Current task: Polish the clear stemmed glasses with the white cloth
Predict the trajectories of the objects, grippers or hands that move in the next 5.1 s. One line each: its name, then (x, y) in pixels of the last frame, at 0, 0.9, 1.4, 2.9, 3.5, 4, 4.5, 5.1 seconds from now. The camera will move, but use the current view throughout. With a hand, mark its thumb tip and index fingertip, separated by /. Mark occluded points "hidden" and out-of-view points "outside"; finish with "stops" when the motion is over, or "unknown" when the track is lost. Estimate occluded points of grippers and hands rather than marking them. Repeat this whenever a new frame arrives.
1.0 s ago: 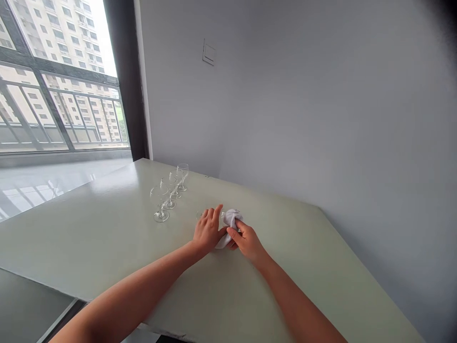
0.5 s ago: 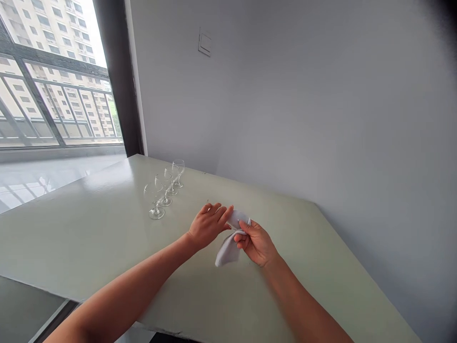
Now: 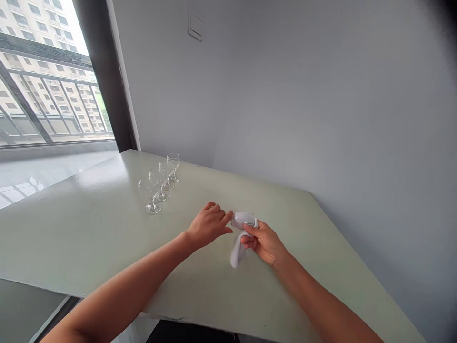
white cloth: (243, 233) (252, 235) (250, 236) (252, 240) (278, 220) (255, 268) (256, 238) (253, 234)
clear stemmed glass: (236, 220) (241, 227) (241, 228) (239, 238) (239, 235) (230, 251) (241, 233) (225, 209)
left hand: (233, 231)/(231, 215) (235, 233)/(233, 229) (235, 232)/(232, 231) (237, 242)/(225, 247) (234, 238)/(222, 243) (229, 260)/(225, 265) (236, 239)/(232, 233) (226, 216)/(224, 209)
right hand: (242, 226)/(239, 227) (250, 237)/(246, 237) (249, 236)/(245, 237) (255, 254)/(252, 259) (278, 226)/(269, 227) (251, 250)/(234, 246) (247, 234)/(245, 239) (256, 233)/(249, 235)

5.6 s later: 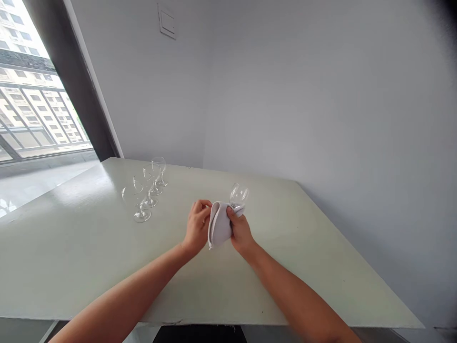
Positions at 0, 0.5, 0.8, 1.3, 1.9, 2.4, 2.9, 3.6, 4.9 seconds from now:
white cloth: (219, 224) (219, 254) (218, 238) (222, 242) (224, 226) (215, 232) (223, 224) (225, 222) hidden
clear stemmed glass: (236, 200) (213, 215) (210, 211) (210, 209) (205, 204) (191, 201) (221, 217) (296, 188) (296, 188)
left hand: (215, 213)/(218, 208) (221, 212)/(215, 202) (215, 207)/(205, 200) (207, 201)/(205, 199) (197, 195)/(200, 195) (193, 197)/(181, 190) (228, 234)/(211, 201) (215, 220)/(215, 210) (138, 206)/(119, 204)
right hand: (230, 207)/(225, 213) (215, 230)/(213, 236) (219, 227)/(219, 227) (222, 223)/(218, 228) (222, 224)/(223, 223) (224, 218)/(228, 211) (219, 217)/(216, 217) (287, 196)/(287, 198) unknown

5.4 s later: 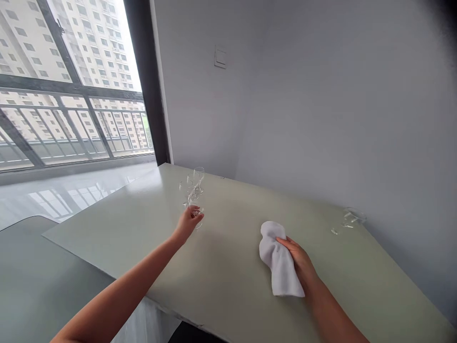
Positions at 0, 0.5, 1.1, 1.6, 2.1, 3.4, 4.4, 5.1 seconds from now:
white cloth: (279, 257) (249, 231) (249, 238) (252, 246) (260, 248) (259, 246) (275, 224) (271, 229)
clear stemmed glass: (194, 209) (248, 215) (247, 225) (249, 234) (253, 240) (256, 233) (237, 231) (265, 222)
left hand: (204, 213)/(200, 206) (243, 225)/(241, 207) (246, 231)/(246, 212) (246, 232)/(257, 224) (251, 243)/(249, 244) (246, 234)/(250, 232) (237, 237)/(231, 242) (259, 229)/(260, 230)
right hand: (276, 237)/(274, 232) (253, 235)/(244, 221) (259, 239)/(249, 225) (259, 236)/(253, 239) (264, 253)/(257, 248) (263, 244)/(257, 245) (269, 245)/(264, 228) (274, 232)/(267, 226)

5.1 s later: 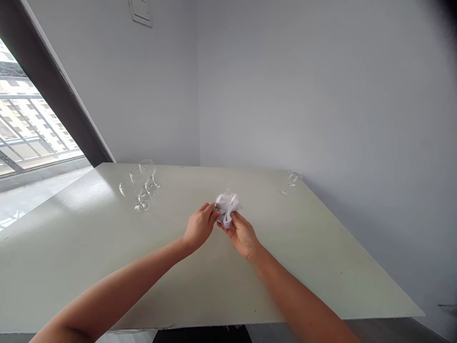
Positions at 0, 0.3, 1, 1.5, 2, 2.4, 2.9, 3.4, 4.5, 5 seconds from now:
white cloth: (228, 209) (230, 212) (219, 229) (215, 218) (214, 237) (206, 244) (208, 247) (211, 245) (206, 231) (207, 237)
clear stemmed glass: (224, 203) (237, 202) (210, 207) (199, 203) (202, 203) (196, 195) (248, 189) (277, 183) (271, 184) (271, 184)
left hand: (217, 212)/(219, 212) (227, 218)/(232, 205) (222, 212)/(222, 208) (211, 202)/(213, 207) (212, 198)/(206, 192) (215, 202)/(203, 190) (224, 222)/(223, 209) (222, 220)/(224, 220) outside/(167, 323) unknown
right hand: (230, 212)/(224, 207) (229, 213)/(222, 208) (225, 215)/(222, 222) (221, 229)/(215, 225) (223, 217)/(214, 220) (222, 220)/(221, 217) (243, 196)/(243, 199) (271, 189)/(271, 193) (212, 216)/(214, 224) (213, 218)/(216, 223)

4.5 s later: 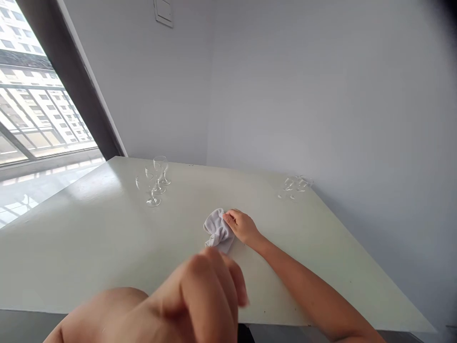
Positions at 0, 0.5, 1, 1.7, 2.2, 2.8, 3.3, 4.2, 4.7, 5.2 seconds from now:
white cloth: (218, 231) (218, 236) (219, 236) (221, 228) (239, 199) (216, 219) (213, 223) (224, 227) (226, 216) (224, 219)
clear stemmed glass: (149, 191) (149, 191) (149, 191) (152, 190) (204, 197) (206, 206) (208, 212) (215, 230) (218, 211) (220, 204)
right hand: (225, 216)/(226, 224) (224, 218)/(226, 223) (227, 220)/(228, 225) (226, 207)/(226, 213) (253, 190)/(250, 189) (218, 217)/(213, 212) (222, 227)/(208, 216) (228, 241)/(231, 244) (227, 225)/(221, 226) (232, 207)/(225, 214)

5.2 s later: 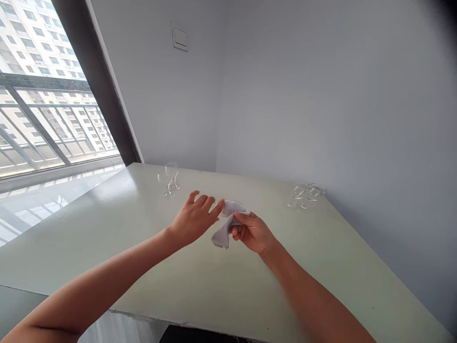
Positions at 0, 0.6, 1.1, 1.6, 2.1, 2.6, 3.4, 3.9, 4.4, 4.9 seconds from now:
white cloth: (227, 223) (227, 222) (230, 223) (250, 188) (234, 206) (241, 197) (233, 213) (232, 209) (237, 207) (227, 215)
clear stemmed glass: (224, 209) (224, 210) (220, 223) (214, 222) (227, 218) (242, 192) (224, 201) (217, 197) (225, 193) (216, 189)
left hand: (215, 215)/(224, 204) (216, 215)/(221, 208) (217, 226)/(213, 231) (210, 229)/(209, 228) (222, 227)/(225, 211) (235, 206)/(234, 186) (233, 201)/(226, 195) (224, 192)/(223, 195) (227, 192)/(221, 182) (230, 197)/(218, 182)
right hand: (235, 212)/(229, 219) (232, 215)/(229, 225) (233, 238)/(225, 242) (249, 219)/(237, 205) (245, 199)/(235, 202) (246, 203)/(236, 195) (233, 212)/(234, 216) (237, 219)/(230, 218) (248, 198)/(238, 204) (236, 204)/(231, 212)

